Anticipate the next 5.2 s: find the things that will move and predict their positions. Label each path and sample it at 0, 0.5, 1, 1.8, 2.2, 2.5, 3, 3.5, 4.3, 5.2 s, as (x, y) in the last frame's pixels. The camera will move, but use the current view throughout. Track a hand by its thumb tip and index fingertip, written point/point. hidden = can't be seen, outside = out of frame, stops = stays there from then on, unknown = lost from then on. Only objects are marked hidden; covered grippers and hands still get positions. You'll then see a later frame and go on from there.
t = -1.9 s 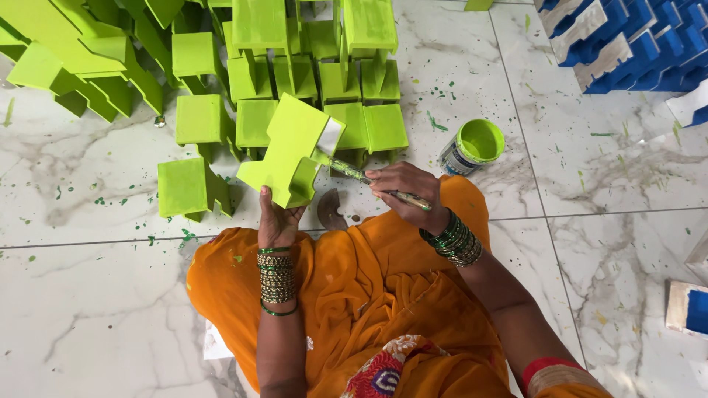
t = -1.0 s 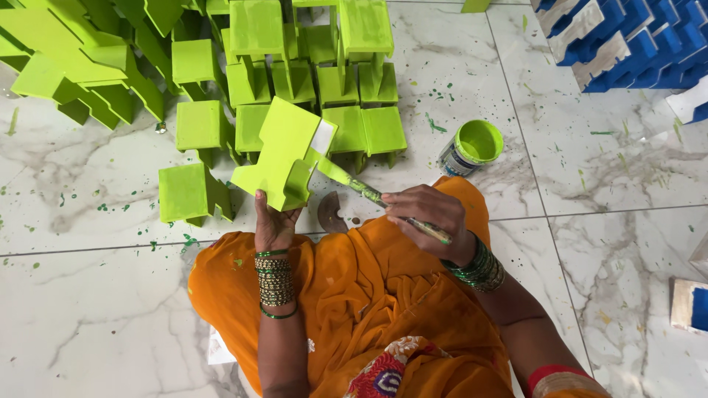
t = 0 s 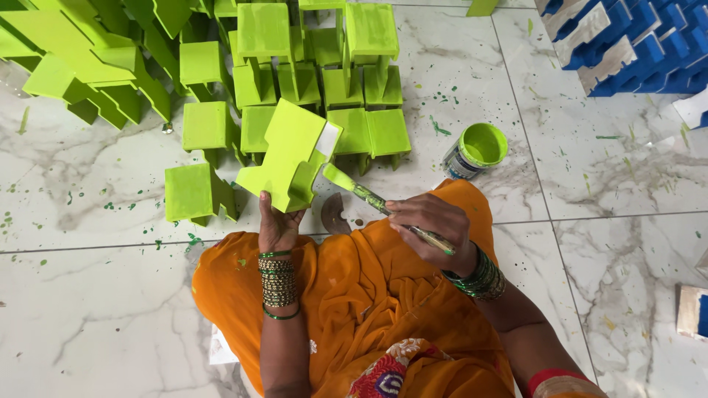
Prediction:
left hand: (261, 196)/(281, 182) (262, 197)/(282, 184) (264, 194)/(283, 181) (264, 194)/(283, 181) (262, 196)/(279, 180) (263, 195)/(278, 181) (298, 207)/(250, 176) (336, 224)/(290, 175) stops
right hand: (399, 225)/(396, 218) (364, 209)/(358, 201) (386, 204)/(383, 197) (389, 217)/(388, 209) (392, 211)/(391, 204) (377, 200)/(374, 193) (492, 175)/(503, 166) (446, 201)/(453, 192) (443, 212)/(452, 205) (458, 216)/(467, 210)

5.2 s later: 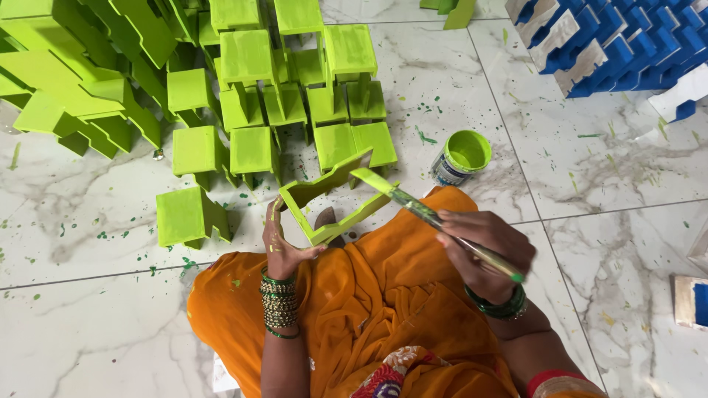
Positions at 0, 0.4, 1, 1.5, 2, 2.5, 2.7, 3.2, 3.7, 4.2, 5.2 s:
left hand: (329, 244)/(281, 195) (310, 247)/(275, 203) (254, 241)/(263, 211) (255, 245)/(268, 215) (255, 243)/(267, 215) (255, 243)/(265, 214) (253, 242)/(263, 212) (255, 244)/(266, 213) (253, 243)/(264, 213) (248, 242)/(256, 209) (238, 242)/(247, 203)
right hand: (444, 227)/(452, 221) (475, 221)/(488, 218) (414, 264)/(416, 262) (390, 243)/(387, 242) (386, 245)/(383, 243) (389, 246)/(386, 243) (402, 253)/(402, 251) (389, 244)/(389, 242) (387, 241)/(388, 241) (426, 274)/(427, 270) (436, 251)/(447, 245)

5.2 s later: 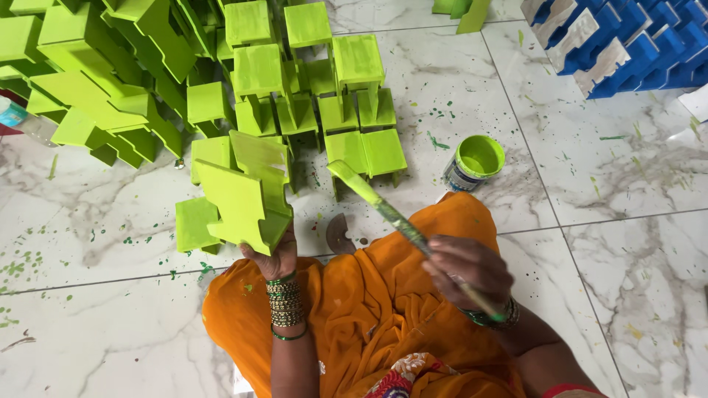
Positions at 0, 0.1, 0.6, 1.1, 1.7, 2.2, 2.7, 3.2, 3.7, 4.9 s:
left hand: (243, 249)/(253, 211) (247, 251)/(255, 212) (250, 257)/(251, 208) (252, 258)/(256, 216) (250, 258)/(255, 212) (248, 257)/(250, 211) (272, 236)/(271, 191) (278, 226)/(276, 183) (274, 233)/(272, 189) (263, 256)/(265, 212)
right hand: (428, 261)/(438, 254) (450, 249)/(461, 242) (407, 258)/(418, 249) (349, 260)/(366, 258) (364, 275)/(378, 272) (486, 176)/(496, 173) (510, 150)/(517, 147) (503, 148)/(510, 145) (520, 159)/(529, 153) (414, 243)/(427, 240)

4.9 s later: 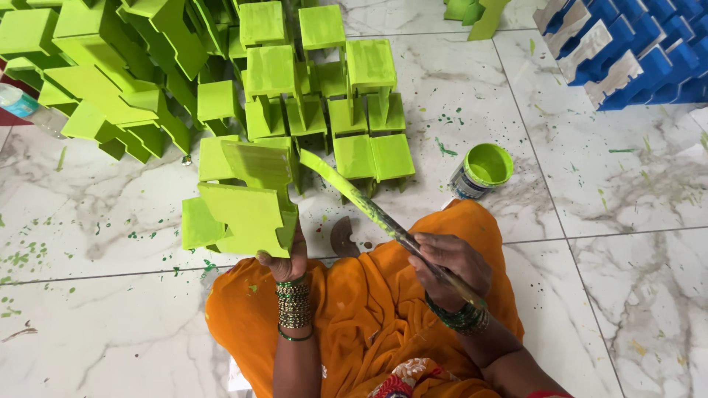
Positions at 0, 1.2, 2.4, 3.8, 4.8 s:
right hand: (414, 252)/(428, 250) (400, 244)/(408, 232) (404, 262)/(415, 250) (389, 236)/(399, 224) (446, 251)/(456, 240)

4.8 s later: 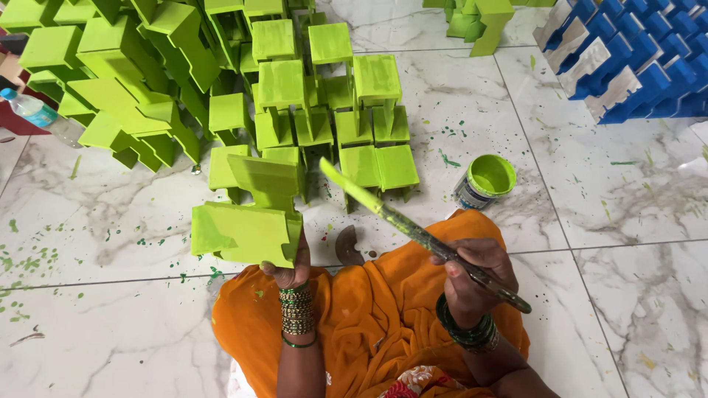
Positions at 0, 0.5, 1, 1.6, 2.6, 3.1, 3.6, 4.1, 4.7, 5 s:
left hand: (265, 268)/(265, 220) (268, 265)/(276, 237) (297, 267)/(297, 238) (324, 269)/(303, 228) (345, 275)/(316, 219) (347, 275)/(322, 218) (349, 277)/(324, 219) (329, 281)/(310, 225) (342, 284)/(314, 223) (332, 278)/(308, 226)
right hand: (454, 258)/(464, 248) (481, 247)/(496, 236) (503, 249)/(516, 236) (498, 225)/(514, 218) (403, 278)/(399, 264) (413, 273)/(421, 260) (395, 279)/(401, 265) (523, 243)/(551, 224) (400, 277)/(406, 265) (565, 238)/(583, 233)

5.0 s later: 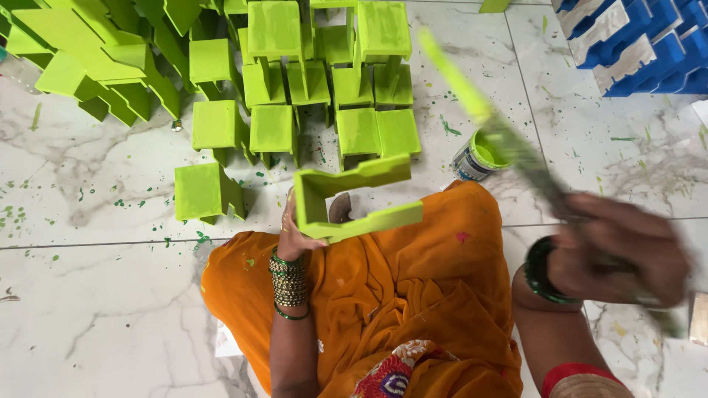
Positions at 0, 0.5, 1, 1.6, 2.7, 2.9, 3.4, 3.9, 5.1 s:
left hand: (325, 243)/(300, 188) (250, 222)/(256, 185) (249, 222)/(261, 187) (252, 225)/(261, 189) (249, 231)/(258, 189) (244, 232)/(251, 187) (247, 233)/(258, 186) (249, 233)/(259, 185) (268, 231)/(278, 203)
right hand: (587, 213)/(605, 208) (468, 238)/(474, 230) (382, 237)/(384, 228) (378, 241)/(380, 231) (361, 256)/(363, 246) (387, 263)/(392, 255) (381, 243)/(387, 236) (374, 252)/(377, 243) (393, 241)/(403, 231)

